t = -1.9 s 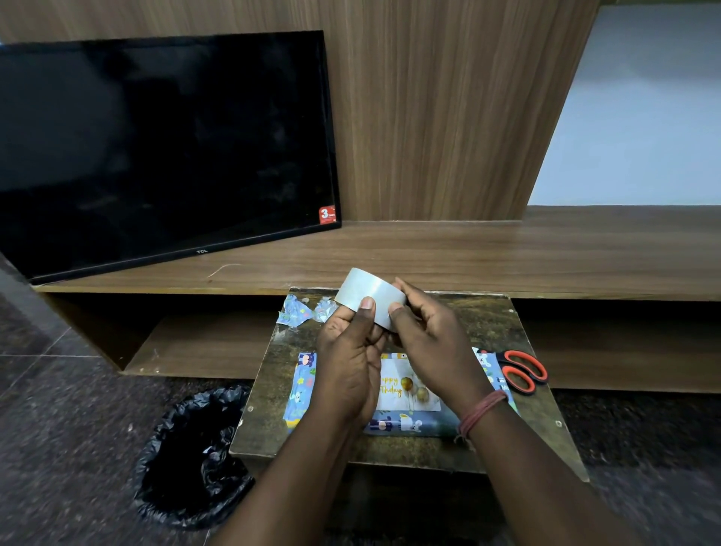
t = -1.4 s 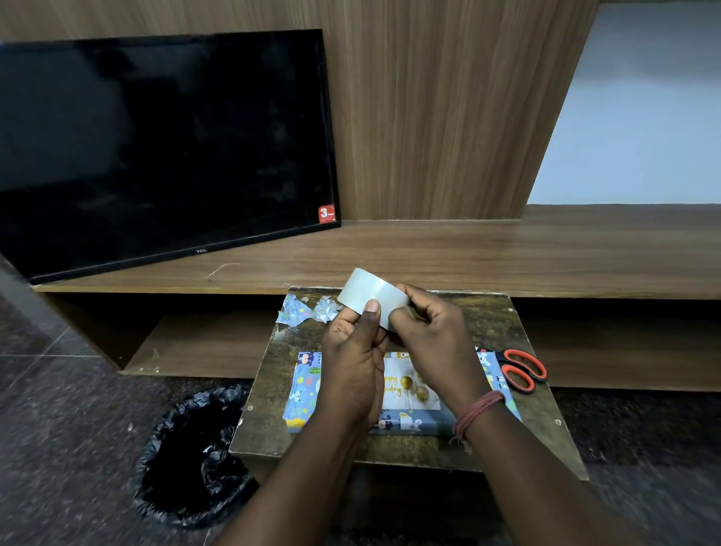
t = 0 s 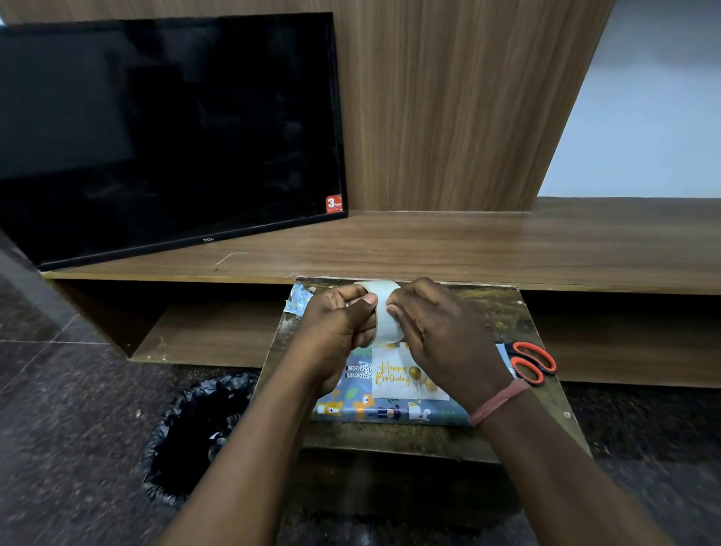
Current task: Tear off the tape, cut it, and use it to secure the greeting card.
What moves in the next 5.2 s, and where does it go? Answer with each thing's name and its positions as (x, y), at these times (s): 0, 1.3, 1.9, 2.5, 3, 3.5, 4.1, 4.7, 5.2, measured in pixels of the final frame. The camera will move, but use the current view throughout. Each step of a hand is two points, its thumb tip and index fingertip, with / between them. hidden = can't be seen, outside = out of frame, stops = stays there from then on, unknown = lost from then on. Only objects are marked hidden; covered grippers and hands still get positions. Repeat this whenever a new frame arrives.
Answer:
left hand: (372, 300)/(364, 311) (376, 298)/(372, 313) (399, 316)/(402, 312) (402, 308)/(399, 301) (402, 304)/(397, 309) (393, 320)/(389, 287) (400, 314)/(393, 279) (405, 308)/(392, 277) (414, 302)/(398, 278)
right hand: (396, 302)/(395, 307) (400, 307)/(395, 309) (420, 297)/(417, 303) (417, 293)/(412, 300) (417, 290)/(413, 297) (434, 294)/(430, 293) (440, 279)/(432, 282) (441, 275)/(434, 282) (444, 274)/(437, 281)

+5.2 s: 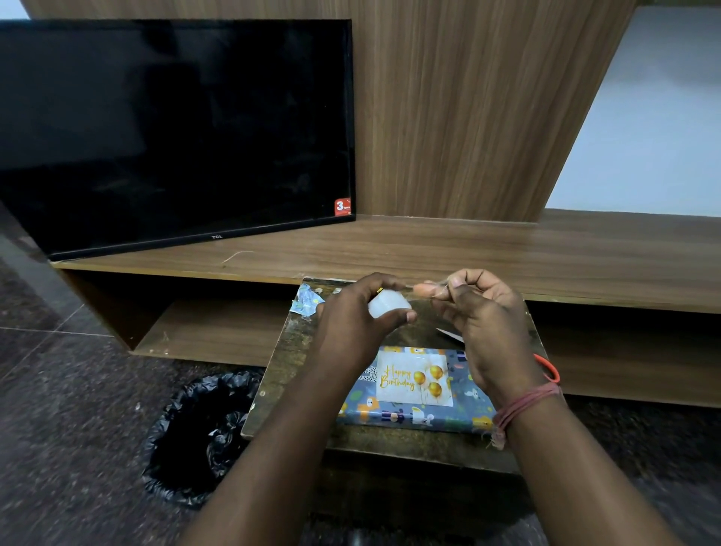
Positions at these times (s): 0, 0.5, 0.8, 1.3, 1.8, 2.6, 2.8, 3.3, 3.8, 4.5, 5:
clear tape roll with yellow core: (388, 304) (386, 306) (388, 304) (391, 306) (388, 307) (387, 326) (387, 327) (388, 320) (386, 331) (389, 344) (387, 363)
left hand: (424, 307)/(408, 283) (414, 312)/(407, 303) (413, 309)/(408, 298) (420, 312)/(408, 282) (405, 312)/(404, 288) (387, 317)/(392, 279) (389, 318)/(395, 284) (394, 328)/(403, 299) (389, 319)/(401, 303) (412, 318)/(412, 317) (413, 320)/(406, 327)
right hand: (454, 281)/(447, 288) (450, 278)/(446, 286) (450, 280)/(447, 286) (446, 272)/(444, 271) (436, 283)/(448, 270) (413, 303)/(434, 224) (413, 305)/(437, 226) (415, 315)/(422, 235) (412, 311)/(435, 232) (432, 287)/(458, 246) (441, 276)/(438, 259)

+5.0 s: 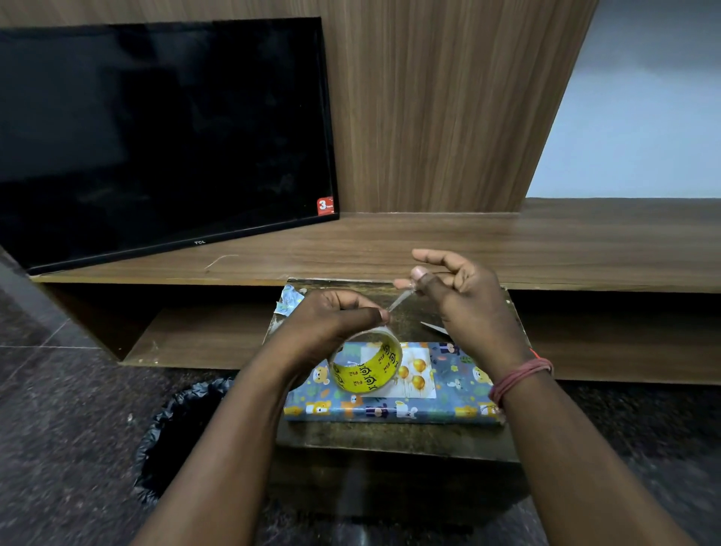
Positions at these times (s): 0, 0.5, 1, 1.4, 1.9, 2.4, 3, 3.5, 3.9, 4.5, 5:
clear tape roll with yellow core: (365, 359) (366, 369) (369, 364) (373, 359) (369, 358) (359, 344) (349, 305) (362, 315) (376, 326) (371, 343) (381, 369)
red and black scissors: (437, 329) (437, 329) (437, 329) (491, 346) (494, 330) (400, 294) (432, 316) (433, 316) (434, 311) (496, 295) (501, 314)
small piece of clear tape: hidden hidden hidden hidden hidden hidden hidden hidden (417, 264) (397, 265) (411, 288)
left hand: (389, 314)/(383, 323) (384, 330)/(403, 304) (385, 329)/(401, 305) (382, 324)/(402, 306) (378, 321)/(396, 303) (369, 304)/(380, 286) (363, 268)/(382, 254) (379, 281)/(398, 268) (400, 289)/(415, 275) (383, 305)/(397, 278) (395, 334)/(411, 300)
right hand: (415, 270)/(412, 253) (408, 284)/(407, 265) (467, 274)/(459, 286) (500, 359)/(508, 353) (506, 343)/(518, 346) (391, 327)/(408, 324) (438, 352)/(432, 347) (439, 355)/(426, 348) (436, 353)/(430, 347) (473, 317)/(495, 332) (483, 337)/(505, 344)

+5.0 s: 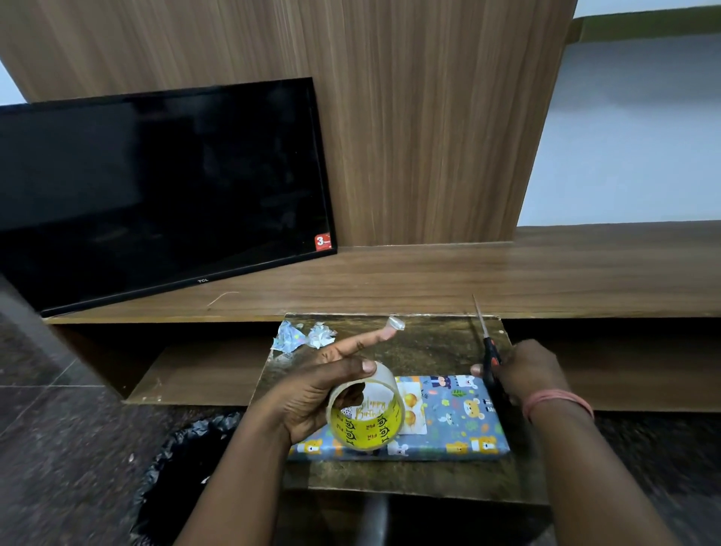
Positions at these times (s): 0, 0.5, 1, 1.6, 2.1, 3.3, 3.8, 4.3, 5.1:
clear tape roll with yellow core: (365, 406) (374, 409) (384, 406) (392, 395) (408, 344) (413, 348) stops
red and black scissors: (489, 347) (481, 363) (487, 370) (496, 381) stops
small piece of clear tape: (393, 325) (406, 331) (415, 327) (425, 327) (486, 294) (396, 372) (395, 379) (394, 379) (400, 381)
left hand: (378, 372)/(394, 337) (388, 377)/(406, 339) (399, 373)/(416, 338) (406, 367)/(424, 335) (422, 316)/(430, 301) (385, 368)/(380, 373) (385, 384)/(385, 379) (379, 387)/(377, 376) (385, 389)/(373, 377)
right hand: (473, 369)/(496, 376) (484, 361)/(496, 368) (416, 336)/(411, 317) (436, 311)/(429, 310) (504, 289)/(500, 283) (405, 368)/(408, 342) (402, 373)/(408, 351) (413, 373)/(408, 374) (410, 376)/(414, 370)

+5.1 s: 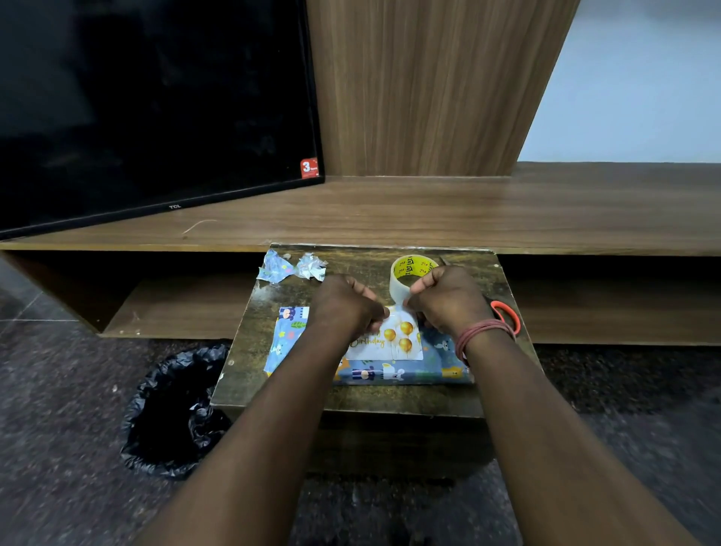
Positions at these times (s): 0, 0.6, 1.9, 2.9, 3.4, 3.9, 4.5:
clear tape roll with yellow core: (413, 277) (413, 277) (413, 277) (416, 258) (372, 264) (363, 255) (363, 251)
left hand: (382, 317)/(370, 304) (389, 323)/(371, 312) (380, 305)/(352, 315) (360, 278)/(349, 292) (350, 253)/(363, 263) (343, 259)/(347, 252) (339, 256)/(345, 248)
right hand: (407, 305)/(413, 298) (414, 304)/(410, 297) (403, 304)/(412, 304) (441, 263)/(430, 262) (406, 258)/(393, 258) (397, 256)/(393, 248) (399, 249)/(394, 247)

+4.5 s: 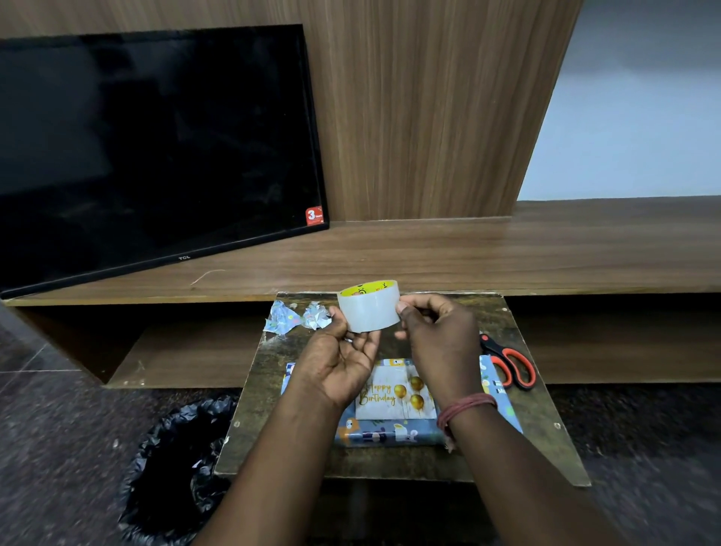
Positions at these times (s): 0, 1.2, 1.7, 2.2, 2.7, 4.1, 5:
clear tape roll with yellow core: (370, 306) (363, 306) (359, 304) (383, 325) (372, 330) (362, 336) (363, 344)
left hand: (346, 310)/(352, 303) (347, 320)/(358, 305) (345, 320)/(369, 301) (388, 303)/(396, 328) (369, 301)/(387, 324) (353, 293)/(368, 316) (357, 300)/(345, 332)
right hand: (405, 303)/(401, 301) (398, 299)/(395, 296) (391, 300)/(387, 306) (396, 327)/(394, 310) (402, 308)/(390, 312) (389, 318)/(377, 314) (398, 326)/(389, 330)

